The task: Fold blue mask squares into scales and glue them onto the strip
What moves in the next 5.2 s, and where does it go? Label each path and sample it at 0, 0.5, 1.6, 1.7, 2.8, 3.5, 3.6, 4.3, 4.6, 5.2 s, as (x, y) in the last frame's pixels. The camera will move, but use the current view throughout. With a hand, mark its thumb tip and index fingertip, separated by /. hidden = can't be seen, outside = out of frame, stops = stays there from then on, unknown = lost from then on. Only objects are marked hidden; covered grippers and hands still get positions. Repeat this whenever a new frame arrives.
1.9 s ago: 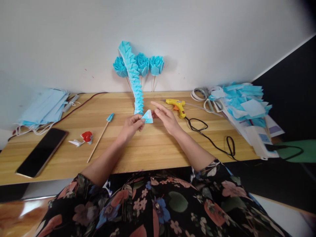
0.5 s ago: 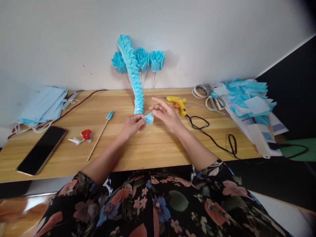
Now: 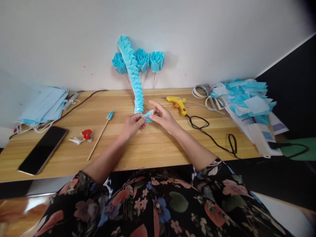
right hand: (148, 117)/(147, 103) (152, 117)/(147, 104) (151, 112)/(151, 115) (151, 113)/(152, 116) (155, 107)/(151, 111) (153, 111)/(152, 113) (154, 108)/(150, 108) (147, 119)/(145, 103) (145, 120)/(144, 104) (148, 119)/(145, 104)

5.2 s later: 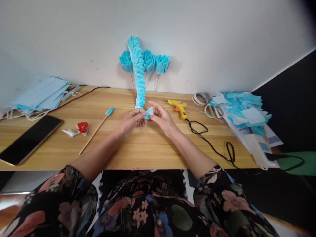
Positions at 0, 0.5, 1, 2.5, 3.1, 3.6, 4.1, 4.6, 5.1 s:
left hand: (148, 113)/(146, 116) (150, 115)/(147, 118) (146, 116)/(143, 117) (151, 117)/(148, 120) (154, 123)/(151, 123) (154, 123)/(151, 124) (151, 118)/(147, 121) (150, 115)/(147, 118) (150, 115)/(148, 117)
right hand: (148, 116)/(147, 102) (149, 116)/(148, 101) (149, 114)/(149, 100) (153, 114)/(150, 98) (156, 112)/(151, 96) (157, 111)/(153, 96) (154, 113)/(150, 97) (153, 116)/(147, 101) (153, 115)/(146, 102)

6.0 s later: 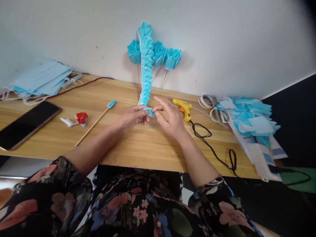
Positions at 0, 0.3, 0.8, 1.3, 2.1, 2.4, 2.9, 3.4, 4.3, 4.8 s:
small folded blue mask square: (150, 112) (149, 111) (151, 114) (151, 115) (151, 117) (151, 120) (151, 111) (149, 109) (152, 111) (151, 110)
right hand: (157, 112)/(152, 97) (158, 111)/(155, 95) (155, 112)/(153, 98) (152, 116)/(149, 102) (155, 112)/(152, 100) (151, 118)/(148, 103) (156, 109)/(155, 97) (168, 98)/(165, 99) (159, 107)/(154, 101) (155, 111)/(153, 101)

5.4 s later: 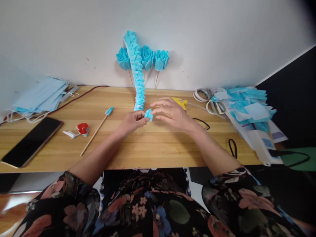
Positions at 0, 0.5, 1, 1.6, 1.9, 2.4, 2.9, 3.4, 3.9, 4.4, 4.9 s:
small folded blue mask square: (149, 115) (151, 117) (154, 114) (153, 118) (154, 118) (152, 119) (152, 118) (150, 118) (150, 119) (151, 117) (153, 116)
right hand: (156, 116)/(150, 115) (160, 113)/(155, 104) (156, 116)/(154, 103) (155, 117)/(150, 109) (155, 118)/(150, 110) (155, 116)/(149, 110) (159, 116)/(158, 113) (154, 121)/(152, 119) (154, 122)/(154, 122) (154, 119)/(155, 118) (154, 118)/(155, 111)

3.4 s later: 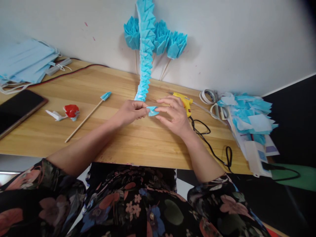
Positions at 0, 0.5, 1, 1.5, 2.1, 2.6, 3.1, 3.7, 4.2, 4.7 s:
small folded blue mask square: (153, 111) (152, 112) (153, 111) (156, 110) (154, 104) (156, 110) (152, 113) (152, 114) (154, 110) (154, 111)
left hand: (150, 111)/(147, 115) (151, 112)/(148, 115) (153, 112)/(150, 114) (153, 111)/(150, 114) (152, 106)/(147, 111) (153, 106)/(152, 109) (153, 111)/(149, 115) (155, 106)/(149, 117) (155, 114)/(150, 115) (156, 115)/(151, 116)
right hand: (155, 116)/(154, 113) (155, 116)/(155, 117) (157, 113)/(158, 113) (157, 113)/(159, 105) (156, 112)/(154, 104) (156, 116)/(158, 115) (163, 112)/(159, 105) (159, 113)/(156, 115) (164, 110)/(161, 102) (159, 113)/(156, 110)

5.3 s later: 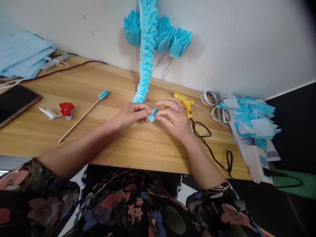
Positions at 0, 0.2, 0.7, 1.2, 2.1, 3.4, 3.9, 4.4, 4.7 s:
right hand: (156, 116)/(154, 118) (161, 113)/(156, 112) (154, 118)/(153, 114) (155, 117)/(154, 119) (156, 114)/(153, 116) (158, 113)/(156, 111) (157, 114)/(155, 116) (158, 114)/(157, 107) (159, 114)/(158, 103)

